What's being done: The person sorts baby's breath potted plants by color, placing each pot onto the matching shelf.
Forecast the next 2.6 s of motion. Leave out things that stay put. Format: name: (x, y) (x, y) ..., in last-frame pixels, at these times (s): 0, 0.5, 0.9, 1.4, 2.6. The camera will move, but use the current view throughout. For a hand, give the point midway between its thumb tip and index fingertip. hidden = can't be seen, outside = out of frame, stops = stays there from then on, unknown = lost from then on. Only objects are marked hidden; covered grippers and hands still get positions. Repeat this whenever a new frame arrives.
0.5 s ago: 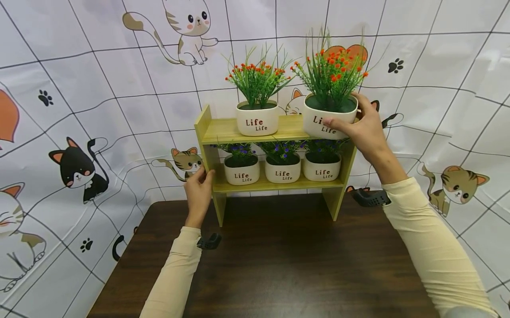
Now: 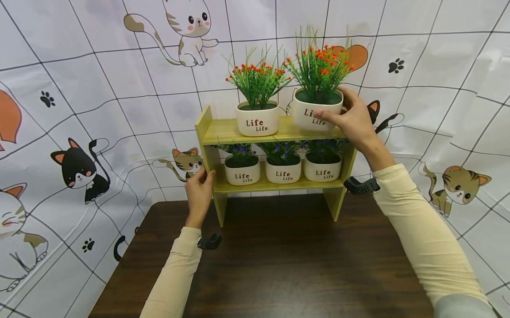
white pot with orange flowers: (317, 102) (310, 105) (307, 109) stops
right hand: (322, 99) (316, 100) (314, 103) (313, 104) (352, 127)

